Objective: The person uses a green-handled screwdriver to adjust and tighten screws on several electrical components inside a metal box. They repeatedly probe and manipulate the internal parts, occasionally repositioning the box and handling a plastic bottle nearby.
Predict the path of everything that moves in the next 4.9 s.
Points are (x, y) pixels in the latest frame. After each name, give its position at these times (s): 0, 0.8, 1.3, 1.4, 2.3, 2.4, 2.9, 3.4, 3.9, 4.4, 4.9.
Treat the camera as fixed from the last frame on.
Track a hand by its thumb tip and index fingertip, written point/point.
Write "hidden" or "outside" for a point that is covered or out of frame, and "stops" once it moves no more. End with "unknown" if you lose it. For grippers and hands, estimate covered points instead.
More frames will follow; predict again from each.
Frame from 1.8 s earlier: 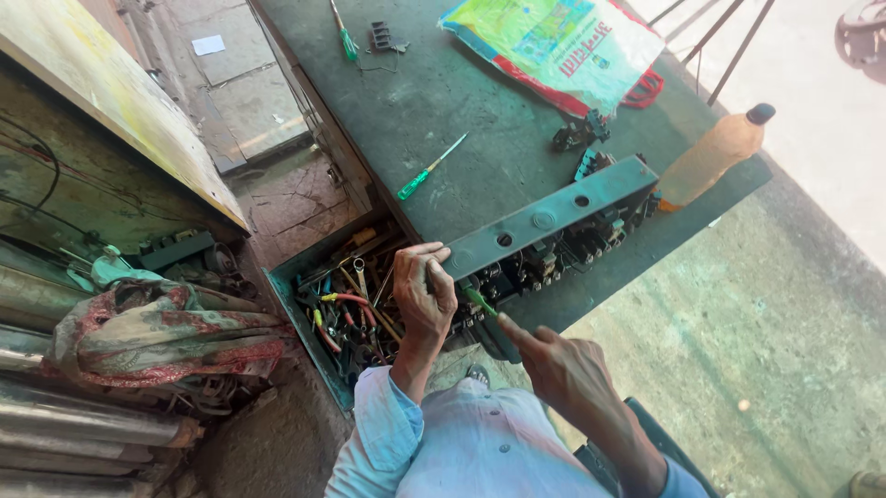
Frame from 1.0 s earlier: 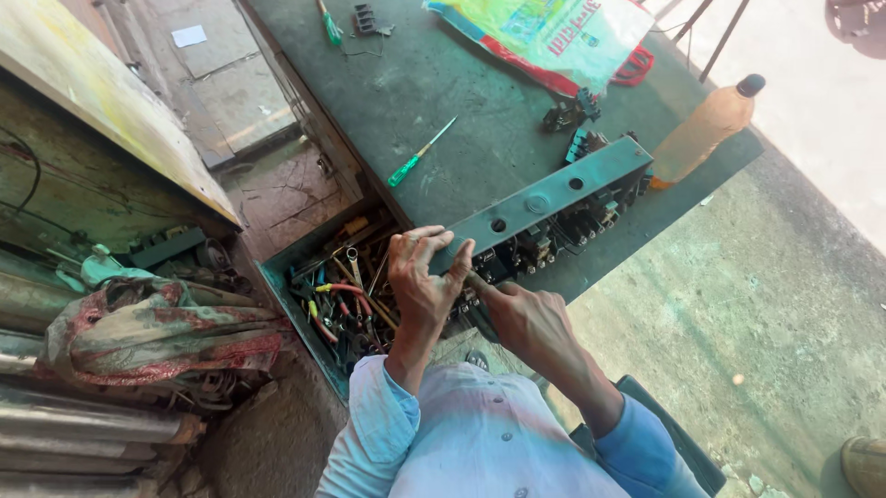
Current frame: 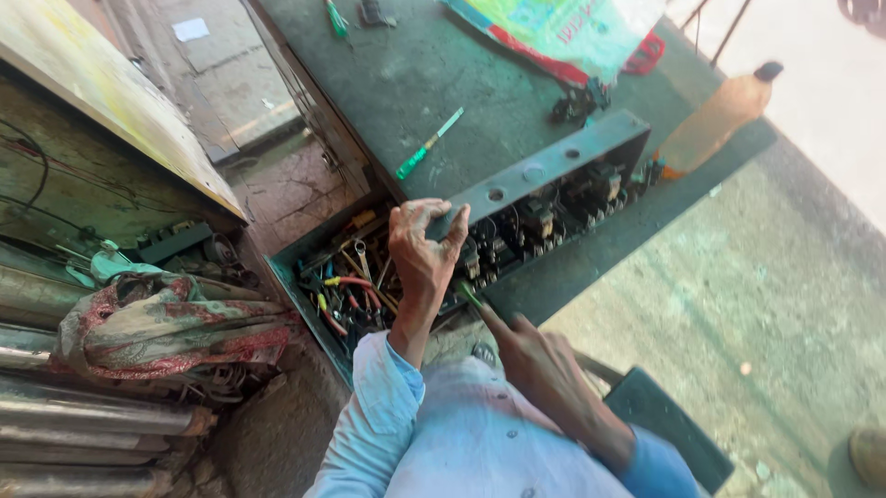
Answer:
grey metal electrical starter box: (537, 208) (532, 207) (536, 210) (533, 209) (534, 211) (530, 215) (533, 217) (526, 220) (522, 216) (530, 212) (515, 210)
green toothbrush-like tool: (473, 299) (463, 296) (467, 299) (456, 290) (470, 289) (477, 303) (471, 293) (468, 300) (462, 294) stops
left hand: (465, 213)/(444, 211) (463, 211)/(443, 210) (455, 209)/(445, 214) (455, 208)/(444, 215) (452, 210)/(440, 214) (448, 210)/(435, 216) (449, 212)/(438, 219) (443, 216)/(434, 221) (440, 218)/(432, 224) (443, 212)/(434, 221) (432, 208)/(424, 213)
right hand: (500, 340)/(477, 298) (488, 336)/(474, 301) (488, 340)/(476, 306) (485, 334)/(478, 302) (500, 330)/(482, 291) (508, 340)/(489, 301) (502, 334)/(480, 296) (501, 341)/(479, 303) (490, 333)/(474, 299) stops

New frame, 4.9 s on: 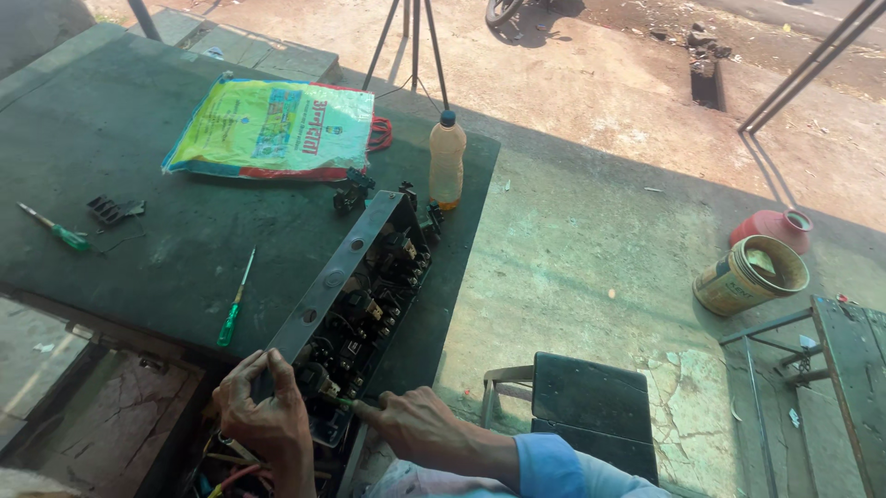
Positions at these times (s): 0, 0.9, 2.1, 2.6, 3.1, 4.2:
grey metal electrical starter box: (352, 304) (357, 298) (362, 316) (363, 317) (367, 314) (353, 307)
green toothbrush-like tool: (347, 403) (368, 373) (407, 357) (375, 388) (385, 336) (383, 280)
left hand: (273, 351)/(268, 360) (278, 337)/(272, 348) (277, 364)/(273, 385) (281, 366)/(276, 387) (288, 387)/(257, 387) (326, 384)/(316, 387)
right hand: (392, 422)/(359, 402) (423, 381)/(399, 367) (444, 371)/(414, 365) (417, 350)/(385, 368) (413, 321)/(382, 334) (405, 262)/(387, 275)

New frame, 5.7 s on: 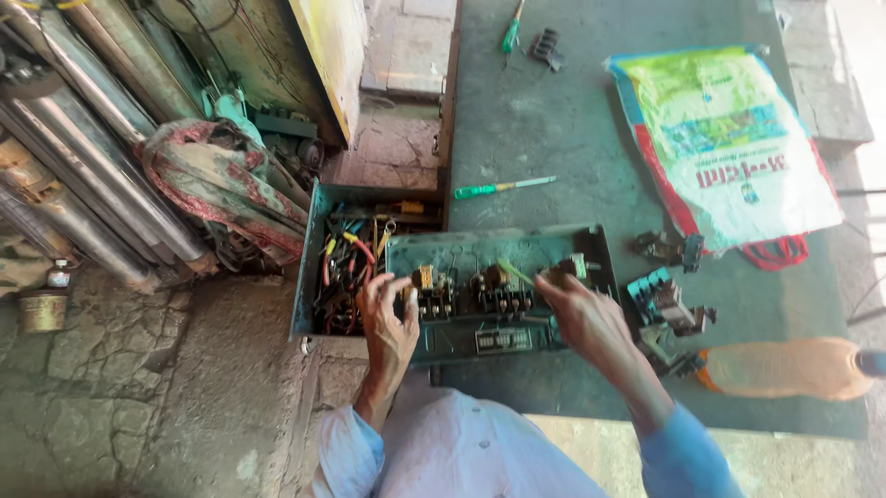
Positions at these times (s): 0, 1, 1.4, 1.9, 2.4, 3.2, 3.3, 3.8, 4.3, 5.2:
green toothbrush-like tool: (522, 277) (439, 271) (462, 302) (440, 281) (487, 289) (495, 311) (521, 316) (525, 312) (541, 315) (600, 336)
left hand: (415, 291)/(407, 279) (408, 291)/(402, 263) (404, 289)/(398, 260) (405, 292)/(402, 266) (409, 290)/(409, 270) (460, 313)/(433, 277) (466, 319)/(445, 282) (493, 322)/(486, 302) (500, 322)/(498, 306) (561, 330)/(556, 299)
right hand: (570, 309)/(543, 276) (495, 304)/(460, 272) (504, 312)/(467, 278) (504, 316)/(465, 282) (517, 323)/(489, 294) (539, 342)/(515, 311) (550, 346)/(524, 316) (585, 349)/(554, 317) (586, 346)/(557, 316) (635, 363)/(611, 332)

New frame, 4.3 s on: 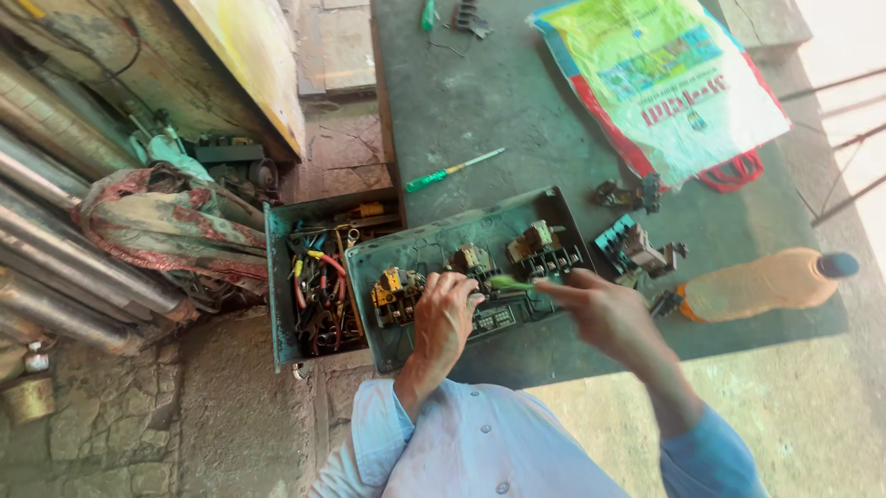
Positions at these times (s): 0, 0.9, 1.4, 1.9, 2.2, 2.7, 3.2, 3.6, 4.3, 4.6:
green toothbrush-like tool: (516, 284) (579, 292) (553, 278) (587, 279) (575, 294) (589, 285) (555, 247) (549, 255) (557, 252) (571, 265)
left hand: (479, 299)/(474, 283) (540, 294)/(530, 265) (537, 293)/(528, 267) (536, 292)/(530, 269) (533, 292)/(528, 268) (536, 291)/(532, 266) (534, 294)/(527, 269) (541, 290)/(527, 260) (549, 287)/(532, 251) (549, 287)/(531, 251)
right hand: (566, 303)/(532, 280) (617, 310)/(588, 285) (619, 308)/(591, 283) (629, 310)/(606, 284) (621, 308)/(596, 285) (619, 296)/(603, 275) (598, 290)/(577, 257) (586, 294)/(561, 261) (584, 285)/(570, 245) (600, 288)/(576, 252)

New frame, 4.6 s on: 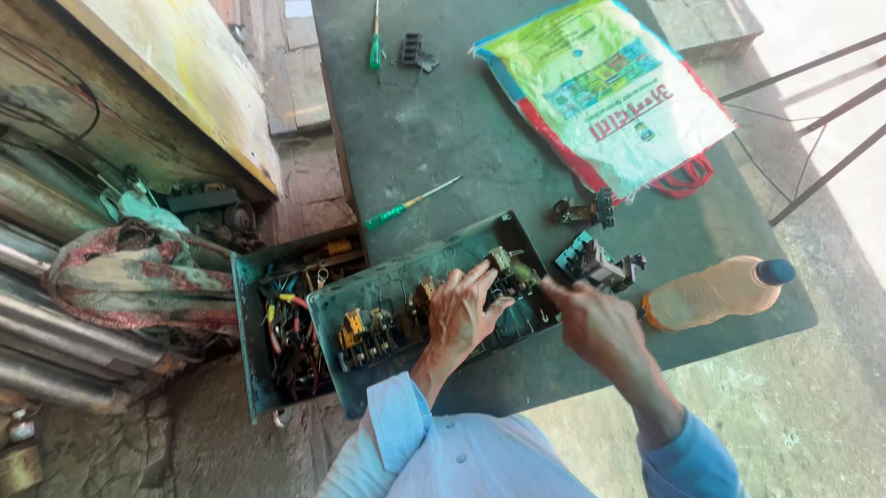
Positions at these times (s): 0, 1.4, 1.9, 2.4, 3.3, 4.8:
green toothbrush-like tool: (530, 277) (459, 313) (511, 324) (508, 323) (539, 309) (510, 317)
left hand: (512, 300)/(491, 266) (427, 332)/(429, 307) (446, 325)/(452, 313) (467, 329)/(458, 330) (471, 320)/(465, 318) (467, 324)/(462, 324)
right hand: (560, 296)/(533, 263) (529, 315)/(479, 305) (546, 321)/(517, 317) (557, 323)/(517, 321) (600, 318)/(552, 306) (555, 329)/(525, 320)

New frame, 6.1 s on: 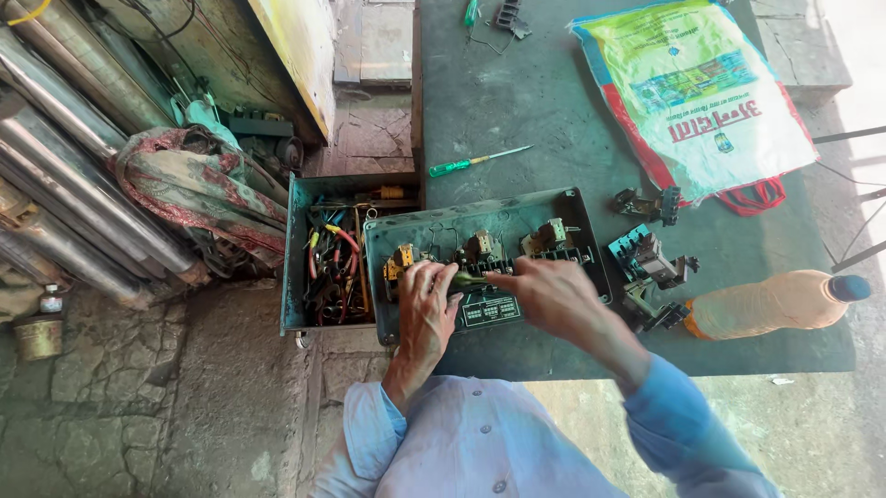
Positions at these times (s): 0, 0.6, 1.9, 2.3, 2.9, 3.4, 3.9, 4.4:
green toothbrush-like tool: (473, 279) (455, 275) (461, 281) (488, 256) (466, 265) (436, 256) (414, 258) (403, 258)
left hand: (459, 297)/(454, 265) (433, 300)/(415, 269) (437, 296)/(425, 271) (437, 298)/(424, 272) (436, 296)/(423, 271) (436, 296)/(414, 267) (436, 296)/(397, 263) (426, 298)/(397, 268)
right hand: (542, 299)/(500, 272) (476, 275)/(486, 279) (493, 284)/(494, 284) (495, 263)/(487, 263) (483, 260)/(488, 262) (462, 251)/(473, 257) (437, 255)/(447, 258) (437, 252)/(446, 253)

